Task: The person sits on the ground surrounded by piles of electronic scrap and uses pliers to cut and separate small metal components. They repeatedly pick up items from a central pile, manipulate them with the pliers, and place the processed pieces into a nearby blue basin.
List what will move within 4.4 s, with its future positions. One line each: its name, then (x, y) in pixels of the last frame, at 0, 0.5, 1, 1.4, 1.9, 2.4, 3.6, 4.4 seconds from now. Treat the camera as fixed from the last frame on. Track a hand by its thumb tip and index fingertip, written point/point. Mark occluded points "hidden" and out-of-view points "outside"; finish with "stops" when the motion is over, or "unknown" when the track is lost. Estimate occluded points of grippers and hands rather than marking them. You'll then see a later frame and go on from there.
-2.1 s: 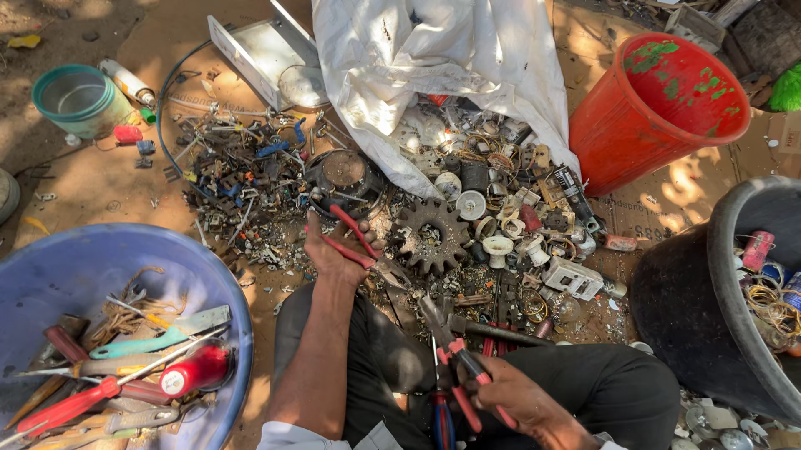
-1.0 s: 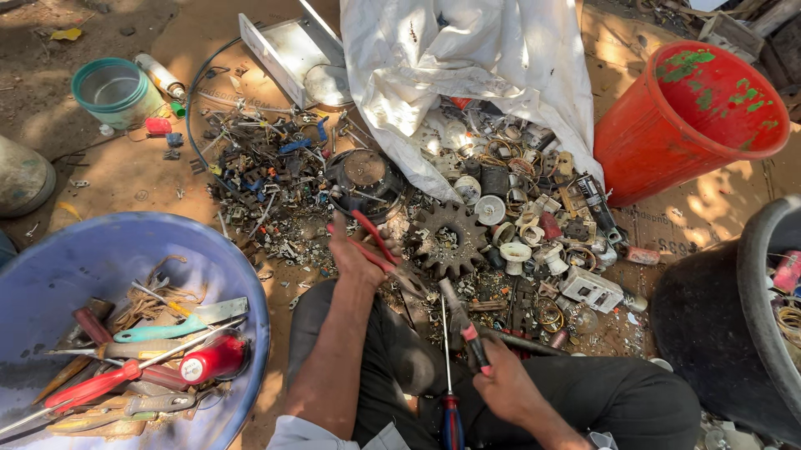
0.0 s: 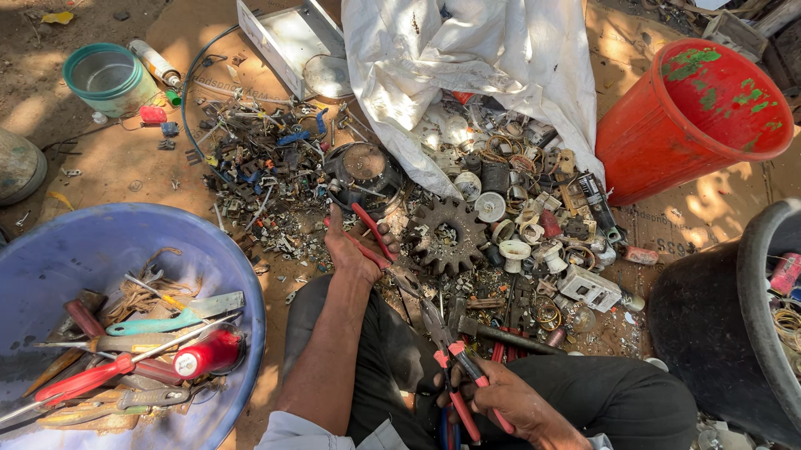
pliers with pink and black handles: (457, 364) (458, 368) (467, 339) (467, 367) (460, 364) stops
left hand: (329, 208)/(375, 218) (337, 208)/(380, 221) (338, 214)/(368, 234) (321, 212)/(363, 219) (329, 210)/(374, 219) stops
right hand: (479, 405)/(453, 383) (476, 407)/(454, 387) (484, 368)/(477, 345) (490, 407)/(464, 387) (484, 400)/(456, 380) (471, 405)/(454, 379) (488, 401)/(457, 379) (487, 401)/(459, 380)

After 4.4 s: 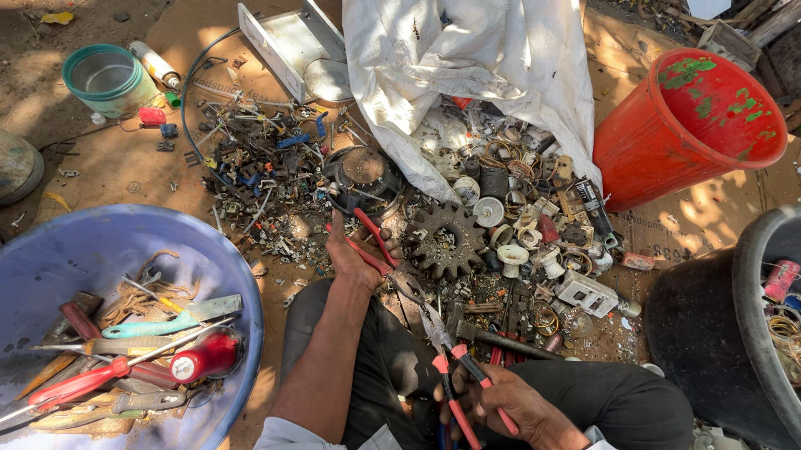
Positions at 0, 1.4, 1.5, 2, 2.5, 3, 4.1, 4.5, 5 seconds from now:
pliers with pink and black handles: (457, 369) (458, 368) (458, 368) (463, 334) (459, 367) (461, 349) (458, 379) (457, 377) (460, 349)
small metal component: (421, 302) (421, 302) (421, 301) (420, 299) (420, 300) (415, 311) (417, 311) (418, 310) (411, 319)
left hand: (331, 215)/(375, 226) (332, 212)/(375, 224) (333, 212)/(375, 225) (325, 219)/(360, 235) (329, 217)/(368, 229) (329, 216)/(366, 225) (340, 213)/(364, 225) (337, 213)/(366, 224) (351, 212)/(369, 233)
right hand: (486, 408)/(459, 386) (489, 404)/(455, 383) (484, 404)/(459, 384) (484, 372)/(473, 339) (486, 405)/(455, 383) (482, 378)/(474, 356) (485, 419)/(461, 402) (488, 411)/(461, 392) (483, 376)/(474, 355)

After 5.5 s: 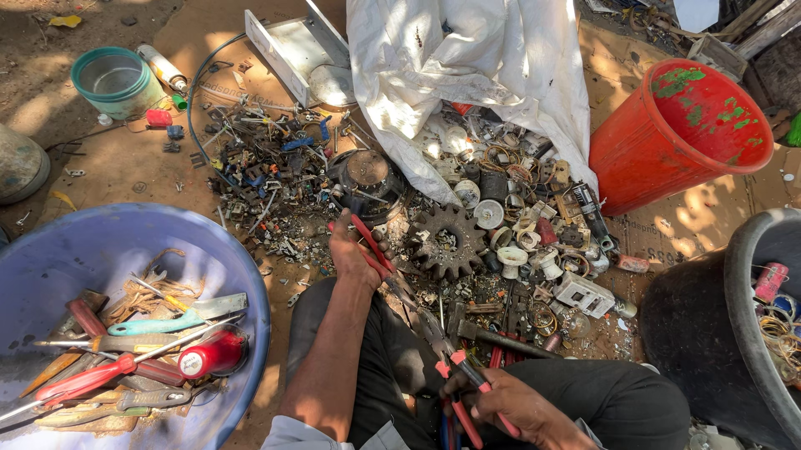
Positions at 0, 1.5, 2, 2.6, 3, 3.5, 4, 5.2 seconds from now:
red-handled cutting pliers: (382, 264) (388, 268) (417, 281) (427, 286) (414, 269) (423, 274) (427, 276) (416, 279)
pliers with pink and black handles: (458, 374) (451, 336) (439, 337) stops
small metal component: (417, 309) (420, 307) (453, 317) (464, 312) (465, 307) (467, 308) (469, 306) (450, 321)
left hand: (345, 211)/(367, 225) (339, 219)/(365, 229) (363, 245)/(399, 233) (400, 260)/(401, 233) (383, 251)/(379, 217) (393, 252)/(392, 224) (394, 253)/(400, 237) (382, 227)/(409, 237)
right hand: (484, 413)/(453, 390) (451, 356)/(456, 325) (462, 320)/(455, 306) (470, 319)/(463, 302) (480, 317)/(473, 303) (475, 311)/(472, 303) (477, 309)/(478, 301) (460, 318)/(455, 312)

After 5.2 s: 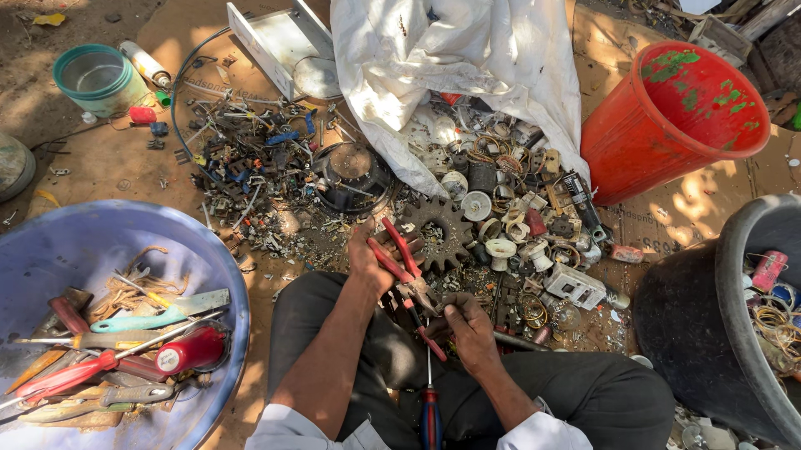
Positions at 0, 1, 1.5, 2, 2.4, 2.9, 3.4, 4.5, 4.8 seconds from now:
red-handled cutting pliers: (405, 271) (408, 285) (405, 276) (402, 273) (401, 275) (398, 274) (389, 267) (375, 255) (374, 252)
pliers with pink and black handles: (422, 328) (422, 328) (422, 328) (422, 328) (422, 328) (422, 328) (422, 328) (470, 359) (441, 376)
small metal component: (439, 312) (430, 329) (437, 320) (440, 315) (434, 318) (429, 318) (434, 310) (414, 294) (411, 301)
left hand: (369, 220)/(398, 230) (389, 230)/(408, 250) (366, 228)/(392, 242) (358, 228)/(393, 237) (359, 227)/(389, 239) (360, 227)/(389, 241) (345, 223)/(368, 237) (303, 214)/(357, 217) (305, 210)/(367, 211)
right hand: (449, 309)/(445, 303) (437, 326)/(437, 322) (446, 308)/(441, 305) (450, 308)/(446, 304) (445, 311)/(440, 305) (441, 312)/(436, 307) (443, 314)/(446, 301) (490, 428)/(463, 392) (481, 411)/(436, 394)

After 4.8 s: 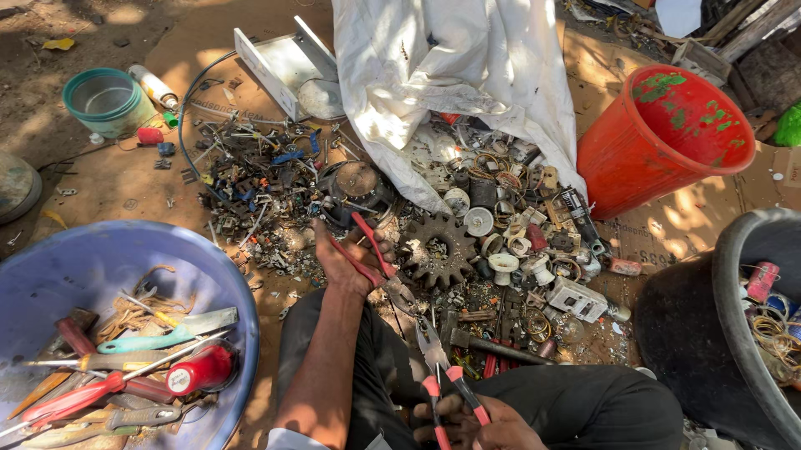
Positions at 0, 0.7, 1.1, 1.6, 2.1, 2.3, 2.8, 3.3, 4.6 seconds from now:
pliers with pink and black handles: (447, 387) (443, 390) (443, 389) (444, 391) (448, 383) (460, 358) (458, 379) (450, 385) (459, 372)
left hand: (310, 225)/(370, 226) (316, 220)/(381, 224) (318, 222)/(382, 225) (326, 218)/(384, 229) (341, 218)/(385, 238) (340, 223)/(372, 243) (324, 227)/(368, 237) (327, 225)/(373, 234) (323, 228)/(363, 242)
right hand: (486, 423)/(441, 407) (485, 427)/(442, 410) (483, 428)/(441, 407) (480, 428)/(465, 417) (465, 424)/(457, 397) (477, 397)/(479, 380) (489, 426)/(455, 391) (488, 426)/(442, 406) (471, 420)/(454, 371)

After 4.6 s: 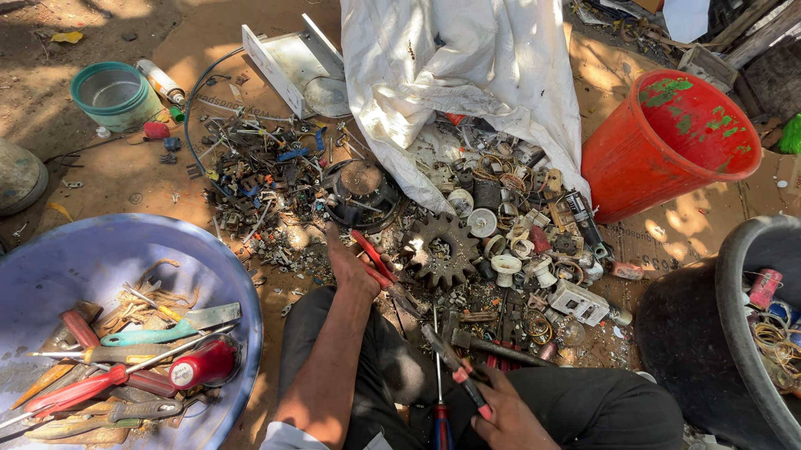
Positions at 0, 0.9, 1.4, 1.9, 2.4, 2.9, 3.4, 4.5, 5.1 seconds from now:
pliers with pink and black handles: (463, 374) (457, 384) (467, 358) (438, 357) stops
left hand: (328, 227)/(367, 241) (333, 224)/(383, 234) (329, 229)/(369, 240) (330, 230)/(373, 239) (327, 238)/(366, 252) stops
right hand: (474, 422)/(458, 373) (492, 422)/(459, 409) (479, 404)/(475, 365) (447, 382)/(447, 352) (435, 319)/(435, 315) (437, 321)/(434, 317) (434, 320)/(431, 316) (435, 324)/(438, 318) (434, 322)/(432, 325)

